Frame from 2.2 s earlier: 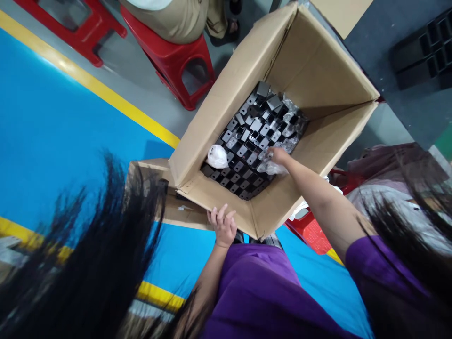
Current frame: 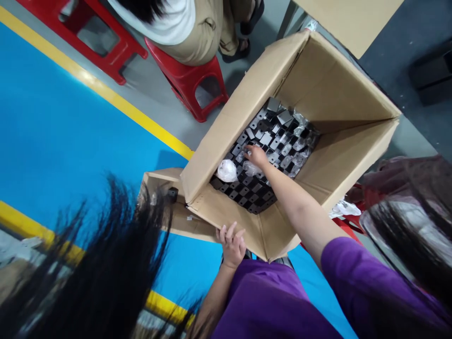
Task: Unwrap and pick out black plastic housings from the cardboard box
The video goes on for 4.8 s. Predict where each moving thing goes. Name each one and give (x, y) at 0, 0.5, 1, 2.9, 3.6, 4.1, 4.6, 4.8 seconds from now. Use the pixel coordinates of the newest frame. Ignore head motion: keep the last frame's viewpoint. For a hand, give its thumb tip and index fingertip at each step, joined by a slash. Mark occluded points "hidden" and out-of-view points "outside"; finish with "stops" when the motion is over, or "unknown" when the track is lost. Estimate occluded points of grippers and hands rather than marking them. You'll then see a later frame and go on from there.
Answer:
crumpled wad of clear plastic wrap: (251, 166) (287, 169) (285, 172) hidden (209, 182) (256, 198) (266, 181) (266, 178)
right hand: (244, 153)/(247, 148) (281, 153)/(285, 150) (285, 157)/(288, 157) unknown

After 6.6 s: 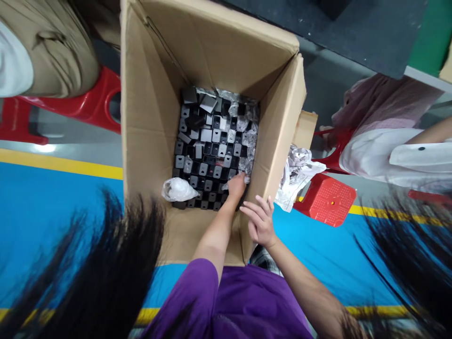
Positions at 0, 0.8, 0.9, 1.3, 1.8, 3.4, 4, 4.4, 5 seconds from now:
crumpled wad of clear plastic wrap: (242, 181) (237, 175) (235, 171) (239, 173) (240, 171) (232, 215) (244, 168) (243, 168) (244, 157)
left hand: (246, 176)/(245, 177) (241, 173)/(242, 175) (242, 169)/(241, 170) (241, 170)/(245, 168) (244, 169)/(243, 167) (244, 203)/(243, 198) (245, 170)/(250, 167) (245, 167)/(248, 165) (249, 156)/(248, 150)

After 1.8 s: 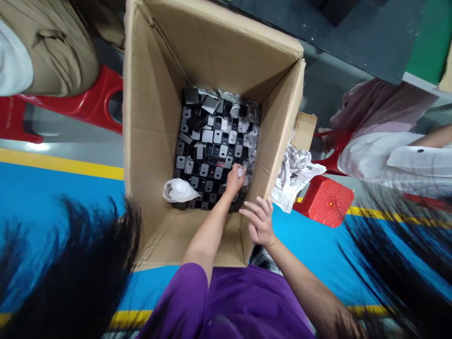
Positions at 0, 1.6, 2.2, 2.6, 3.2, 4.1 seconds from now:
crumpled wad of clear plastic wrap: (241, 172) (233, 216) (244, 170) (243, 170) (244, 158) (239, 155)
left hand: (245, 171)/(244, 169) (245, 205)/(243, 200) (246, 172)/(250, 168) (245, 169)/(248, 167) (250, 158)/(248, 151) (245, 144)/(244, 145)

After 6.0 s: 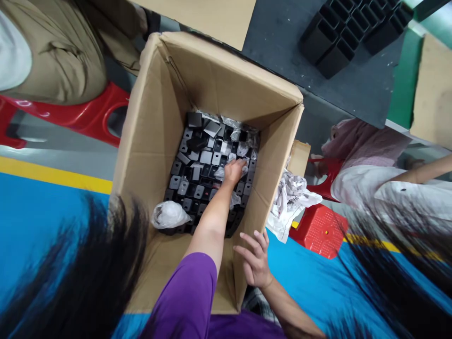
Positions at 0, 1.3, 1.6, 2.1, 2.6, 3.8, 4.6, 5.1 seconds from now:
crumpled wad of clear plastic wrap: (237, 169) (246, 171) (246, 172) (227, 167) (228, 163) (224, 164) (230, 201) (209, 242)
left hand: (243, 167)/(245, 166) (248, 167)/(249, 167) (249, 166)/(248, 168) (232, 165)/(234, 162) (235, 163)/(233, 157) (215, 147)/(221, 152) (228, 197)/(217, 201) (222, 235)/(213, 228)
right hand: (248, 259)/(235, 250) (246, 260)/(233, 251) (247, 260)/(233, 251) (247, 259)/(233, 251) (248, 258)/(234, 251) (246, 260)/(234, 252) (241, 252)/(248, 232) (215, 247)/(206, 230)

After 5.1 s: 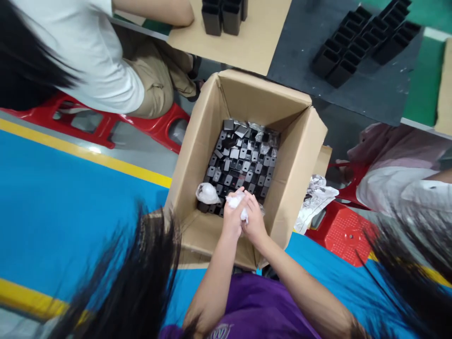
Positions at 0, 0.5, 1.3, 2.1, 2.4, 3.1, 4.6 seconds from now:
crumpled wad of clear plastic wrap: (237, 204) (221, 221) (239, 207) (291, 182) stops
small piece of clear plastic wrap: (265, 149) (265, 149) (265, 149) (259, 150) (255, 149) (257, 144) (261, 147)
left hand: (247, 198)/(240, 195) (206, 206)/(226, 201) (214, 193)/(234, 185) (264, 150)/(264, 152) (260, 144)/(259, 146) (260, 143)/(261, 141) (266, 131)/(263, 136)
right hand: (241, 210)/(235, 197) (215, 225)/(217, 202) (231, 199)/(232, 204) (283, 176)/(291, 172) stops

